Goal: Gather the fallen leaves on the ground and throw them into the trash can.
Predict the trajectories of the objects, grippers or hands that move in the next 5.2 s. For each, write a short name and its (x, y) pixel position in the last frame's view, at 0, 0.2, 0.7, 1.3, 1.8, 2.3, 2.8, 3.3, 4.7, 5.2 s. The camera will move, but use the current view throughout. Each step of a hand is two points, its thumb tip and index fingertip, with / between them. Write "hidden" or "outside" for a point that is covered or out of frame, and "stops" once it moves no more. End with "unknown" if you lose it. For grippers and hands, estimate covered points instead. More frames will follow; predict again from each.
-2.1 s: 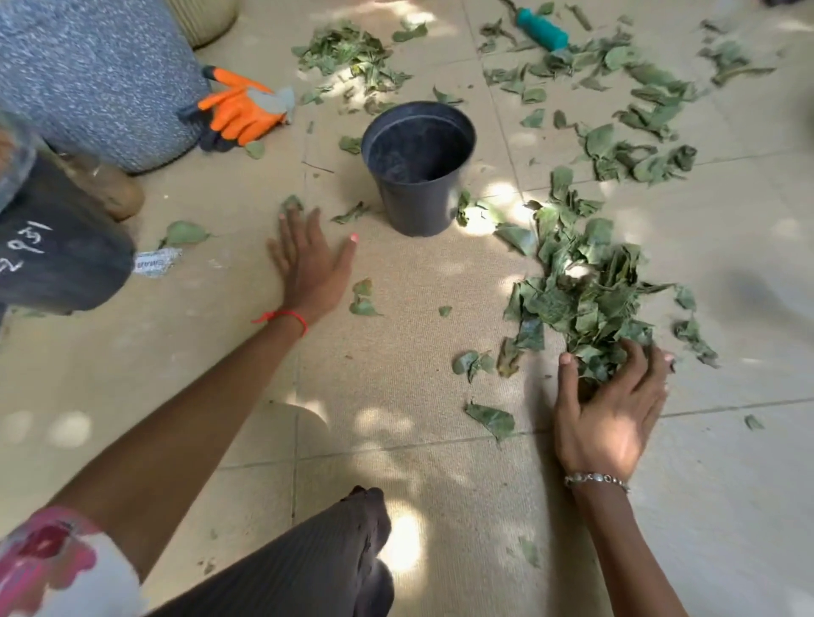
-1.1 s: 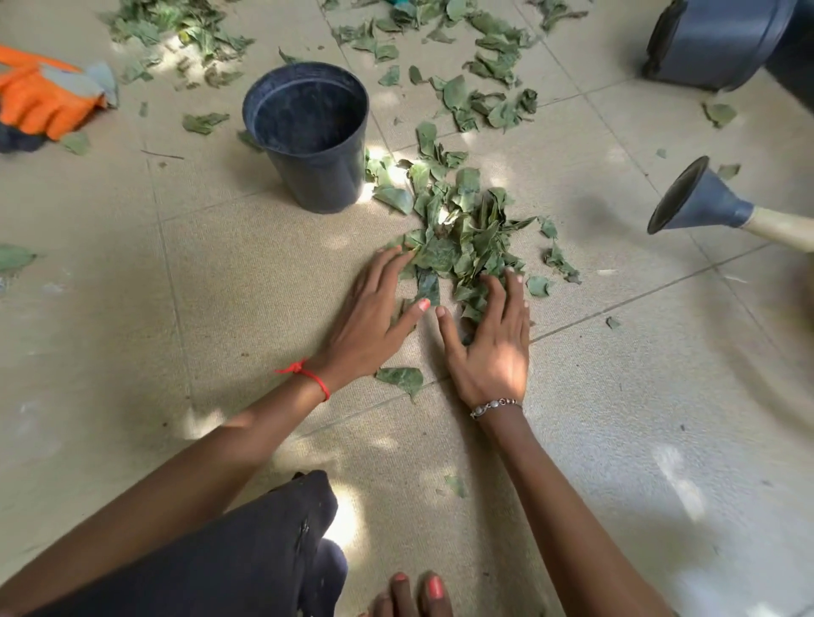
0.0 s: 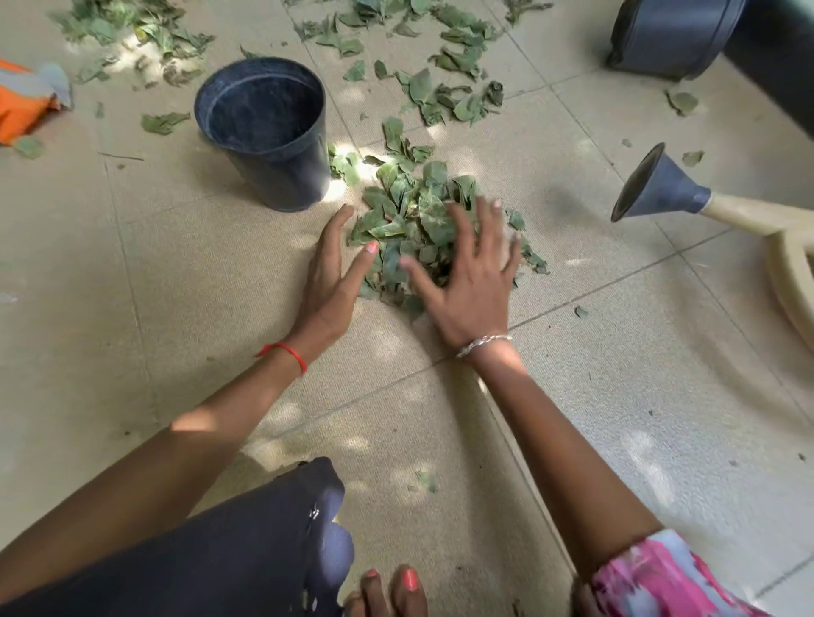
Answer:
pile of green leaves: (420, 232) (436, 245) (424, 239) (428, 249) (415, 256) (410, 270) (394, 238) (375, 240) (315, 220) (340, 193)
left hand: (373, 242)/(355, 206) (397, 256)/(364, 215) (389, 194)/(376, 173) (402, 215)/(385, 184) (404, 204)/(384, 171) (429, 221)/(425, 183) (416, 221)/(404, 200) (387, 227)/(375, 194) (325, 211)/(306, 174) (348, 185)/(334, 148)
right hand: (404, 251)/(454, 196) (493, 228)/(527, 206) (460, 191)/(474, 178) (493, 269)/(546, 250) (403, 192)/(407, 188) (392, 330)/(457, 223) (402, 256)/(411, 205) (369, 283)/(402, 196) (342, 139)/(357, 143) (397, 149)/(389, 128)

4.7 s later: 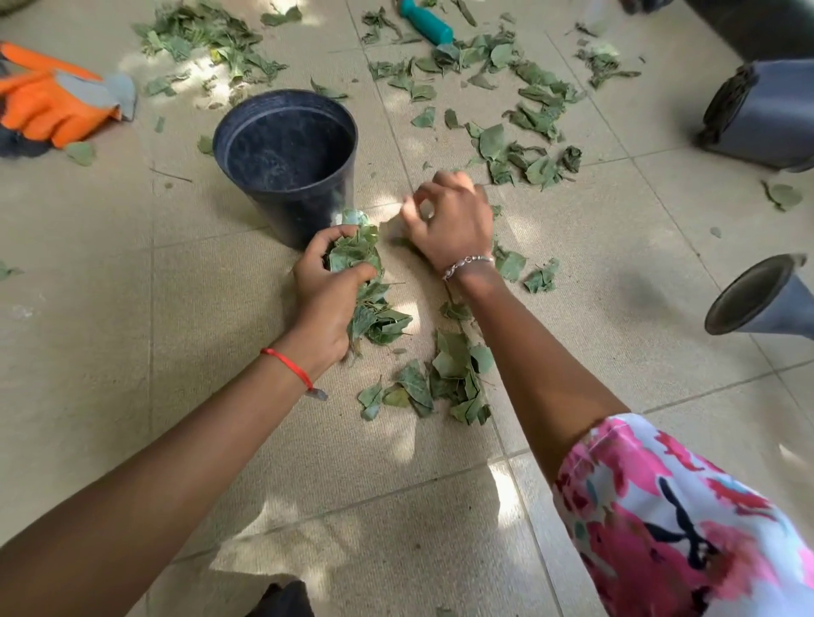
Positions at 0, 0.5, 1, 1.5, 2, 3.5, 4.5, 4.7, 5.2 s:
pile of green leaves: (362, 277) (395, 253) (372, 280) (338, 322) (317, 319) (388, 328) (366, 322) (376, 332) (361, 345)
left hand: (374, 269)/(361, 228) (404, 244)/(398, 207) (385, 275)/(380, 237) (349, 303)/(337, 262) (332, 305)/(314, 263) (406, 318)/(389, 278) (407, 305)/(427, 300) (405, 317)/(433, 326) (363, 322)/(360, 290)
right hand: (404, 191)/(418, 196) (462, 211)/(456, 186) (486, 256)/(470, 264) (414, 347)/(424, 298) (332, 373)/(355, 292) (452, 277)/(459, 305) (353, 324)/(398, 257) (359, 343)/(404, 263) (433, 405)/(497, 313)

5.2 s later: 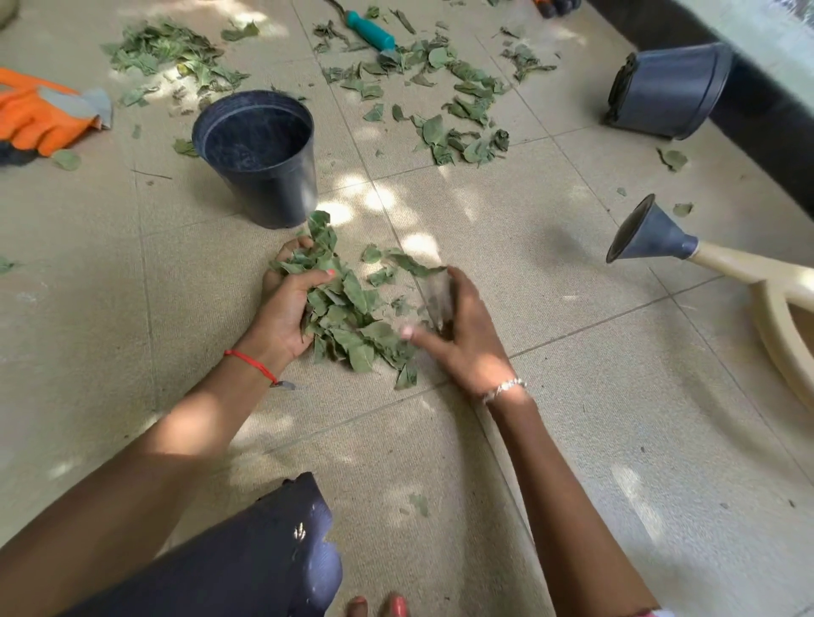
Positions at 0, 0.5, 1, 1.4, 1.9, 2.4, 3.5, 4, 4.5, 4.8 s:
pile of green leaves: (333, 299) (321, 289) (325, 291) (303, 293) (316, 273) (309, 277) (232, 295) (221, 301) (224, 293) (223, 294)
small handful of green leaves: hidden hidden hidden hidden hidden hidden (292, 318) (309, 308) (417, 255) (380, 289)
left hand: (333, 278)/(328, 254) (322, 282)/(306, 249) (330, 279)/(313, 255) (302, 275)/(299, 263) (327, 263)/(353, 266) (332, 267)/(350, 261) (244, 293)/(257, 269) (251, 292)/(254, 288) (239, 295)/(245, 269) (236, 294)/(241, 273)
right hand: (391, 327)/(443, 262) (337, 336)/(370, 229) (351, 327)/(349, 280) (392, 307)/(376, 282) (331, 274)/(329, 254) (326, 283)/(329, 241) (269, 345)/(290, 273) (280, 308)/(298, 288) (406, 237)/(409, 258) (369, 292)/(381, 302)

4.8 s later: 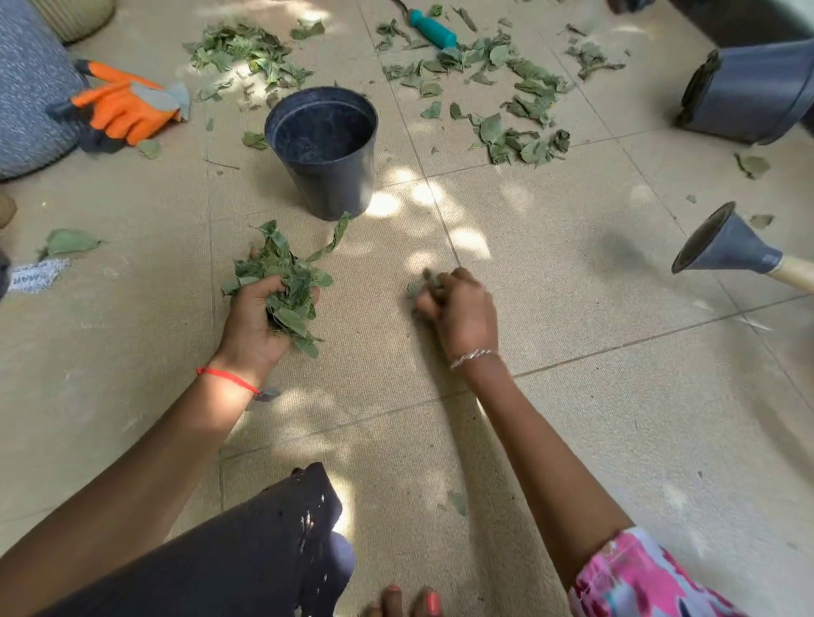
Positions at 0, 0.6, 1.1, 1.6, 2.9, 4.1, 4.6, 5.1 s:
pile of green leaves: (282, 280) (249, 290) (230, 297) (224, 300) (217, 298) (257, 289) (269, 290) (289, 294)
small handful of green leaves: (430, 285) (386, 270) (344, 264) (294, 276) (292, 278) hidden hidden (428, 321)
left hand: (294, 281)/(300, 261) (260, 290)/(263, 269) (244, 298)/(244, 277) (230, 300)/(221, 268) (229, 297)/(232, 278) (268, 288)/(272, 270) (281, 292)/(285, 271) (300, 292)/(307, 274)
right hand: (419, 287)/(429, 298) (374, 266)/(395, 271) (343, 265)/(357, 264) (308, 265)/(309, 259) (267, 298)/(287, 261) (361, 292)/(359, 284) (358, 328)/(359, 310) (418, 299)/(422, 281)

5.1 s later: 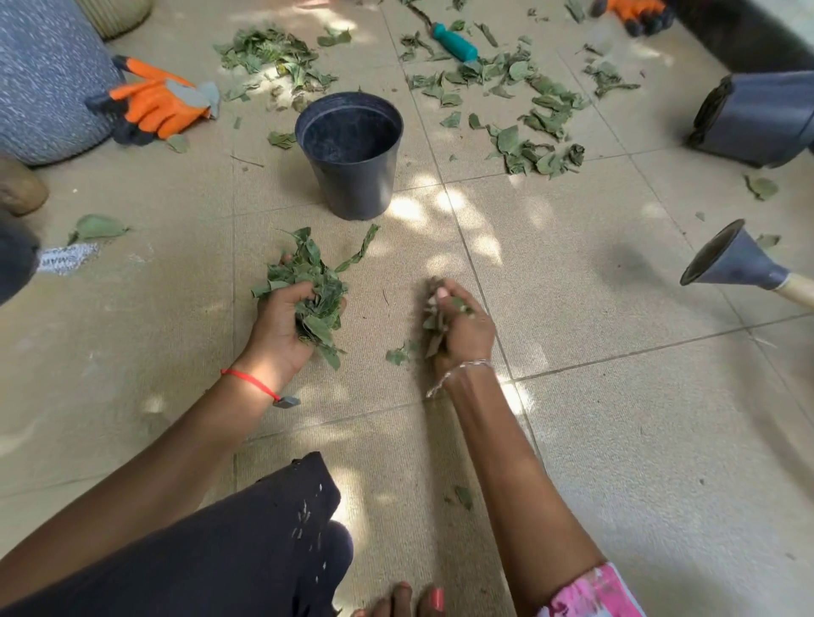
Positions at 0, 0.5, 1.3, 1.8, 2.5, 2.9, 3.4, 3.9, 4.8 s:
pile of green leaves: (309, 288) (342, 279) hidden hidden hidden hidden hidden hidden hidden
small handful of green leaves: (441, 321) (477, 308) hidden hidden hidden hidden hidden hidden hidden
left hand: (319, 286)/(328, 269) (350, 282)/(357, 262) unknown
right hand: (432, 299)/(437, 281) (487, 283)/(483, 255) unknown

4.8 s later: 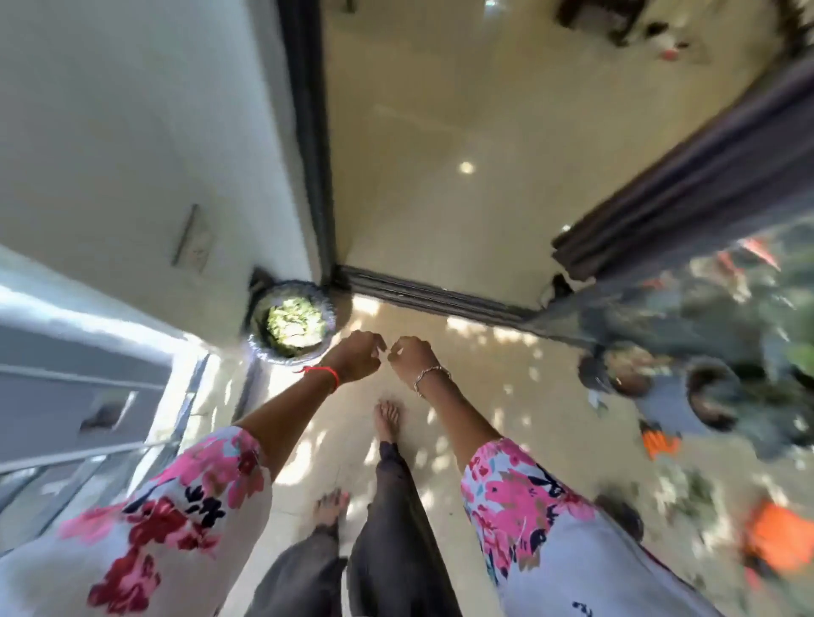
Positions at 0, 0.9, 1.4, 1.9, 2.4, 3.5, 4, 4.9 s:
large flat green leaf: (604, 413) (604, 413) (604, 413) (604, 413) (604, 413) (604, 413) (620, 436) (649, 478)
small crumpled green leaf: hidden hidden hidden (689, 510) (689, 510) (640, 471) (639, 475) hidden
left hand: (370, 360)/(382, 350) outside (797, 558)/(796, 573) (780, 519)/(766, 523) (631, 470)/(636, 480) (612, 448)/(623, 443) (624, 462)/(633, 449) (638, 472)/(662, 477)
right hand: (394, 355)/(394, 356) outside outside (797, 584)/(787, 585) (628, 482)/(630, 499) (631, 474)/(639, 474) (629, 476)/(648, 480) (664, 488)/(673, 492)

